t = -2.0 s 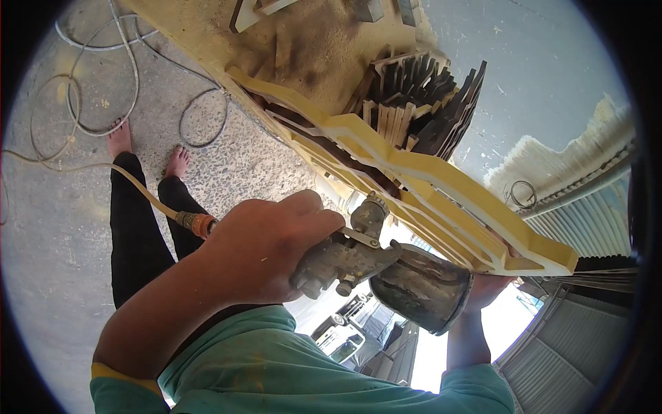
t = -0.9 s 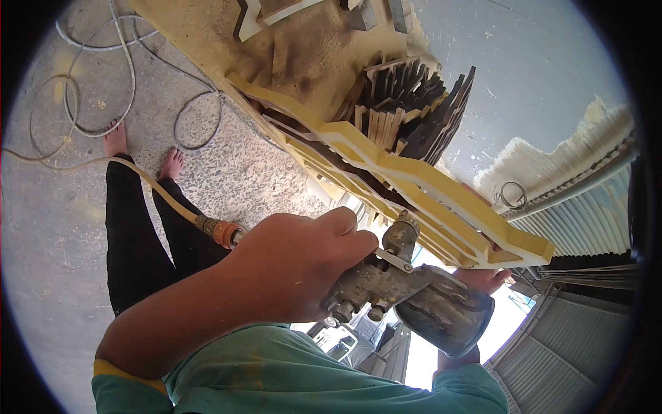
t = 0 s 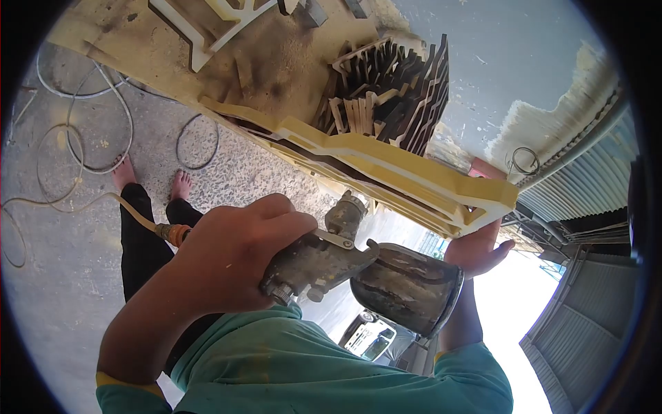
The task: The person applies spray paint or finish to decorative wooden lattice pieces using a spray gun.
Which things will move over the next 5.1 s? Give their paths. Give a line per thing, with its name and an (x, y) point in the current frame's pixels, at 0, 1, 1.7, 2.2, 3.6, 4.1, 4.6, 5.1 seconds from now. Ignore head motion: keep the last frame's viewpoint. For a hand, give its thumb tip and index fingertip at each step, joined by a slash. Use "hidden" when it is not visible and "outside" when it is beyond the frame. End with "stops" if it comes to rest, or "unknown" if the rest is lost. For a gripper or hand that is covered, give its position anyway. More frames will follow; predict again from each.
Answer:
metal spray gun with paint cup: (352, 264) (392, 286) (352, 263) (384, 272) (295, 220) (268, 203) (293, 203) (254, 192)
yellow and brown wooden lattice panel: (367, 171) (367, 172) (367, 173) (372, 166) (365, 162) (364, 162) (369, 160) (363, 152)
left hand: (293, 290)/(306, 227) (325, 307)/(348, 244) (289, 290)/(307, 230) (311, 294)/(334, 236) (244, 245)/(257, 201) (223, 233)/(232, 190) (245, 234)/(253, 193) (215, 221)/(220, 181)
right hand: (515, 243)/(494, 192) (515, 245)/(491, 199) (515, 244)/(488, 200) (516, 240)/(487, 191) (515, 233)/(504, 198) stops

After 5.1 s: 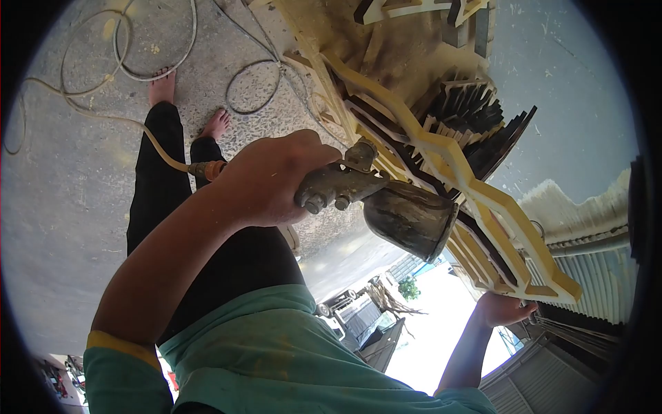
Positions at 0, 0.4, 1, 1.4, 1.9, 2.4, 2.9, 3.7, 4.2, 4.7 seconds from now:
metal spray gun with paint cup: (370, 190) (354, 174) (359, 185) (301, 203) (329, 238) (350, 247) (394, 204) (461, 182) (458, 187) (425, 183)
yellow and brown wooden lattice panel: (440, 181) (439, 176) (442, 178) (447, 176) (466, 210) (477, 205) (488, 154) (498, 144) (499, 146) (489, 146)
left hand: (302, 200)/(332, 159) (291, 187)/(315, 149) (296, 192)/(323, 155) (257, 215)/(272, 186) (290, 253)/(304, 235) (308, 259)/(326, 242) (338, 221)/(359, 192) (406, 199)/(421, 169) (404, 202)/(421, 165) (371, 206)/(388, 165)
right hand: (533, 303)/(536, 279) (536, 298)/(536, 273) (534, 296)/(531, 278) (530, 286)/(530, 254) (540, 261)/(531, 254) (561, 256)/(573, 232) (595, 209)/(599, 187) (596, 199)/(598, 180) (601, 192)/(598, 174) (613, 203)/(603, 177)

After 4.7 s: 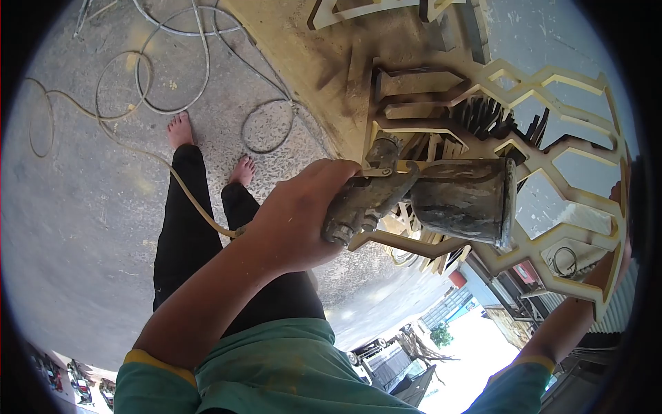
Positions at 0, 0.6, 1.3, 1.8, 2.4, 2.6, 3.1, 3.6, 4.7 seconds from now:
metal spray gun with paint cup: (410, 191) (388, 188) (393, 179) (393, 177) (435, 186) (407, 187) (446, 193) (458, 194) (500, 215)
yellow and brown wooden lattice panel: (502, 155) (499, 166) (502, 173) (502, 170) (509, 162) (509, 167) (506, 158) (507, 156) (515, 157)
left hand: (346, 224)/(358, 171) (329, 218)/(339, 176) (337, 206)/(346, 173) (337, 205)/(347, 167) (369, 219)/(381, 177) (346, 218)/(356, 180) (380, 227)/(394, 181) (390, 226)/(408, 176) (424, 227)/(459, 169)

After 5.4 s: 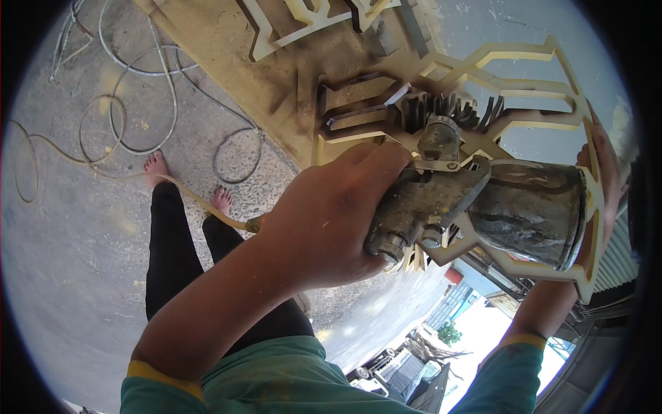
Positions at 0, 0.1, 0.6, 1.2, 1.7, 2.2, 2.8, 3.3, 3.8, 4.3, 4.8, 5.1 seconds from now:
metal spray gun with paint cup: (460, 202) (466, 206) (484, 223) (477, 211) (499, 221) (484, 216) (500, 226) (522, 240) (550, 239) (573, 256) (528, 233) (501, 223)
yellow and brown wooden lattice panel: (471, 142) (473, 143) (476, 145) (475, 143) (478, 137) (477, 141) (477, 134) (480, 138) (489, 135) (493, 139) stops
left hand: (379, 227)/(403, 163) (384, 230)/(408, 167) (397, 254)/(429, 182) (388, 252)/(416, 178) (416, 249)/(436, 178) (398, 250)/(422, 177) (413, 253)/(443, 184) (438, 267)/(474, 191) (459, 271)/(509, 187) (500, 287)/(543, 193) (437, 269)/(480, 191) (419, 260)/(453, 190)
right hand: (597, 128)/(585, 109) (598, 129)/(586, 109) (598, 155)/(594, 123) (601, 131)/(589, 106) (599, 132)/(584, 108) (603, 132)/(588, 111) (601, 135)/(584, 109) (601, 140)/(586, 116) (611, 141)/(591, 124) (615, 144)/(591, 123) (608, 141)/(590, 126) (606, 141)/(588, 118)

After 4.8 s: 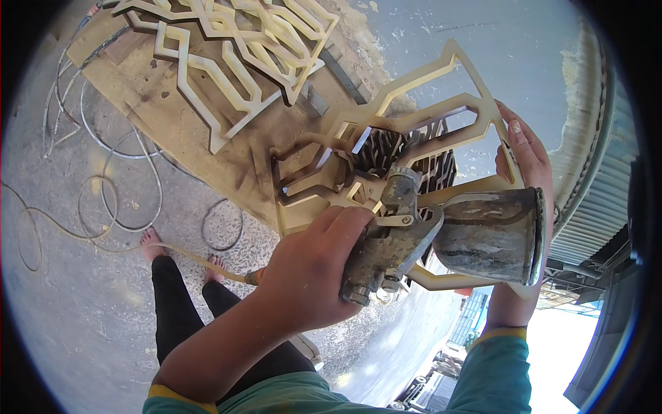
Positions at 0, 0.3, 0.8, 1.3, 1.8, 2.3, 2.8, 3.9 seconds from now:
metal spray gun with paint cup: (426, 236) (398, 236) (272, 263) (181, 360) (258, 384) (312, 286) (308, 254) (342, 310)
yellow and brown wooden lattice panel: (398, 166) (399, 169) (403, 188) (412, 239) (436, 203) (469, 193) (446, 179) (431, 213)
left hand: (355, 281)/(366, 219) (341, 278)/(343, 225) (235, 307)/(228, 272) (139, 383)/(123, 351) outside/(180, 378) (247, 336)/(268, 283) (261, 317)/(260, 261) (257, 376)/(261, 319)
right hand: (512, 117)/(497, 111) (510, 118)/(492, 106) (508, 136)/(491, 120) (487, 261)/(511, 206) (472, 223)/(488, 158) (490, 169)/(487, 125) (482, 171)/(473, 137) (481, 157)/(481, 113)

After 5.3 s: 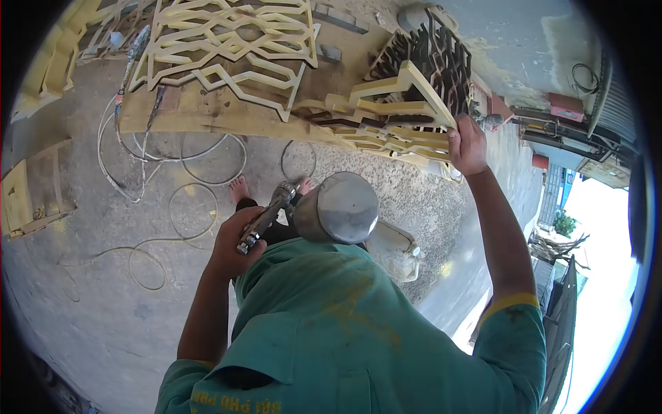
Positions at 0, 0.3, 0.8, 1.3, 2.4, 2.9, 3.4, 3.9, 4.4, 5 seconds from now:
metal spray gun with paint cup: (298, 209) (307, 228) (328, 223) (380, 184) (334, 195) (394, 224) (393, 231) (374, 203) (365, 128) (369, 106)
yellow and brown wooden lattice panel: (391, 122) (399, 134) (397, 138) (394, 135) (412, 137) (429, 147) (422, 127) (410, 101) (416, 92) (409, 107)
left hand: (260, 245)/(263, 213) (263, 250)/(267, 218) (282, 243)/(291, 209) (341, 192)/(346, 170) (301, 229)/(299, 198) (368, 249)/(372, 224) (371, 262)/(372, 240) (343, 230)/(342, 201) (332, 152)/(332, 127) (341, 131)/(338, 110)
right hand: (449, 126)/(454, 122) (469, 169)/(468, 154) (469, 172)/(469, 154) (467, 172)/(465, 156) (461, 142)/(466, 138) (465, 128)/(465, 110) (440, 74)/(444, 72) (440, 43)/(444, 42) (445, 38)/(446, 45) (453, 53)/(449, 47)

